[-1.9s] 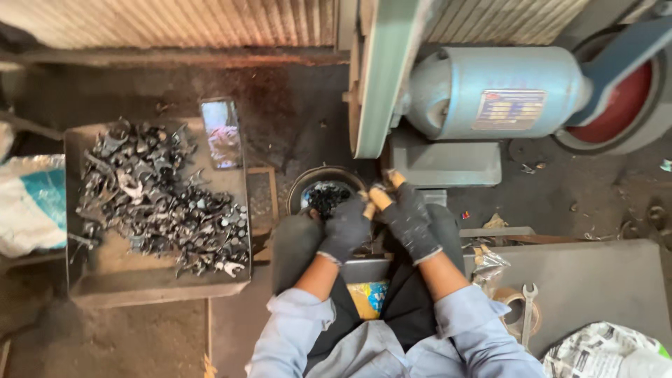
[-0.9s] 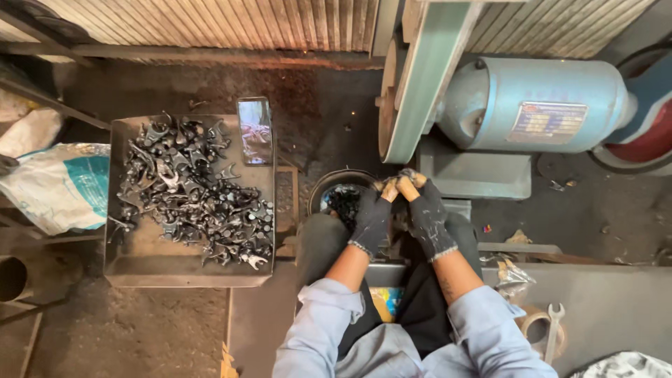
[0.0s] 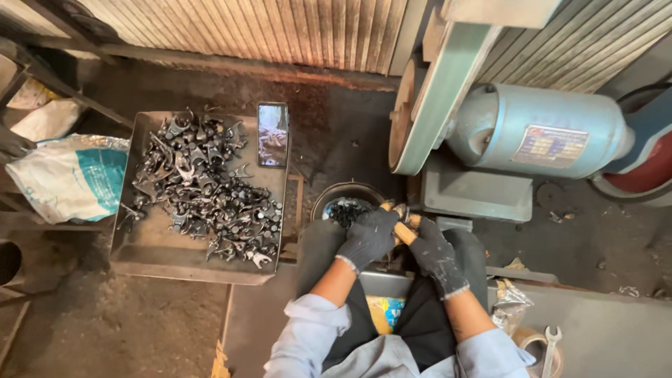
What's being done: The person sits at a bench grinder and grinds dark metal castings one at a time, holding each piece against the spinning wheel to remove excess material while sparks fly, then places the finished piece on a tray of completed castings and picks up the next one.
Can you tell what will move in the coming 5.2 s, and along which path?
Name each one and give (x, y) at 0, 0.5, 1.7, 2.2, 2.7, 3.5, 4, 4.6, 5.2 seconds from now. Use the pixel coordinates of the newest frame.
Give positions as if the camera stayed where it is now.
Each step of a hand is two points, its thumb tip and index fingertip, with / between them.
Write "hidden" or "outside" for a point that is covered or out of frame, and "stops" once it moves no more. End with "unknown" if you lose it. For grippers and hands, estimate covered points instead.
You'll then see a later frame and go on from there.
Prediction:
dark metal fork casting: (400, 213) (399, 186) (403, 211) (395, 183) (417, 186) hidden hidden hidden hidden
dark metal fork casting: hidden hidden hidden hidden hidden hidden (400, 221) (405, 185) (417, 193)
left hand: (398, 236)/(394, 219) (400, 196)/(407, 192) (398, 229)/(407, 211) (396, 195)/(399, 188) (415, 197)/(409, 192) (270, 215)/(269, 202) (392, 226)/(382, 224) (394, 189)/(398, 186) (416, 207)/(409, 190)
right hand: (403, 222)/(399, 217) (389, 199)/(394, 182) (393, 213)/(389, 204) (399, 187)/(392, 188) (432, 180)/(427, 176) (357, 257)/(356, 243) (408, 214)/(391, 215) (406, 191)/(402, 189) (417, 196)/(419, 184)

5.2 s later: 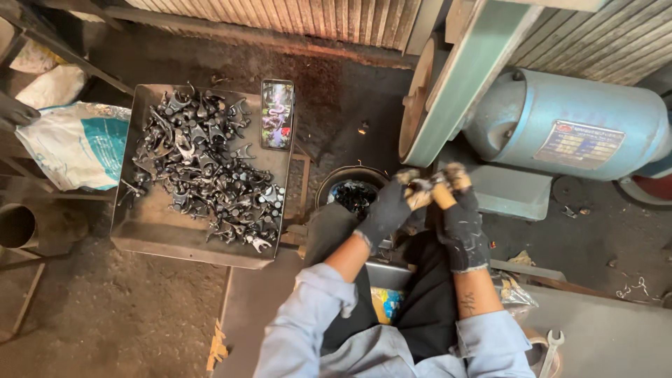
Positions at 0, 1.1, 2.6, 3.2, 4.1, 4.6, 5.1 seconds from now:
dark metal fork casting: (427, 184) (409, 183) (407, 177) (416, 214) (414, 180) (433, 180) hidden
left hand: (425, 198)/(419, 180) (412, 188)/(408, 178) (408, 185)/(415, 185) (414, 235)/(421, 203) (409, 204)/(414, 193) (424, 192)/(430, 190) (269, 181)/(272, 170)
right hand: (426, 187)/(430, 175) (417, 183)/(409, 179) (400, 183)/(398, 183) (412, 233)/(405, 210) (412, 187)/(406, 183) (433, 178)/(430, 175) (417, 210)/(421, 199)

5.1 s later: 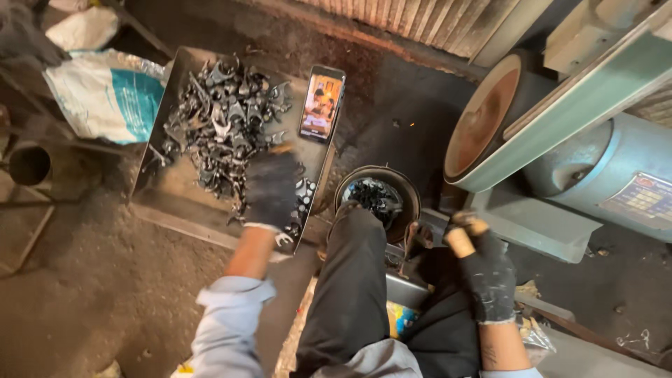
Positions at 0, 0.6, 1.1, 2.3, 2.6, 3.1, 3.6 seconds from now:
dark metal fork casting: hidden (406, 243) (419, 243) (454, 192) (456, 214) (438, 190) (447, 198)
left hand: (301, 173)/(305, 161) (321, 145)/(314, 130) (400, 245)/(393, 238) (449, 194)/(449, 189) (453, 224)/(453, 207) (436, 198)/(434, 193) (444, 205)/(443, 192)
right hand: (452, 232)/(456, 220) (400, 250)/(395, 238) (430, 254)/(417, 233) (465, 200)/(459, 198) (464, 218)/(469, 204) (445, 196)/(443, 193) (456, 204)/(443, 198)

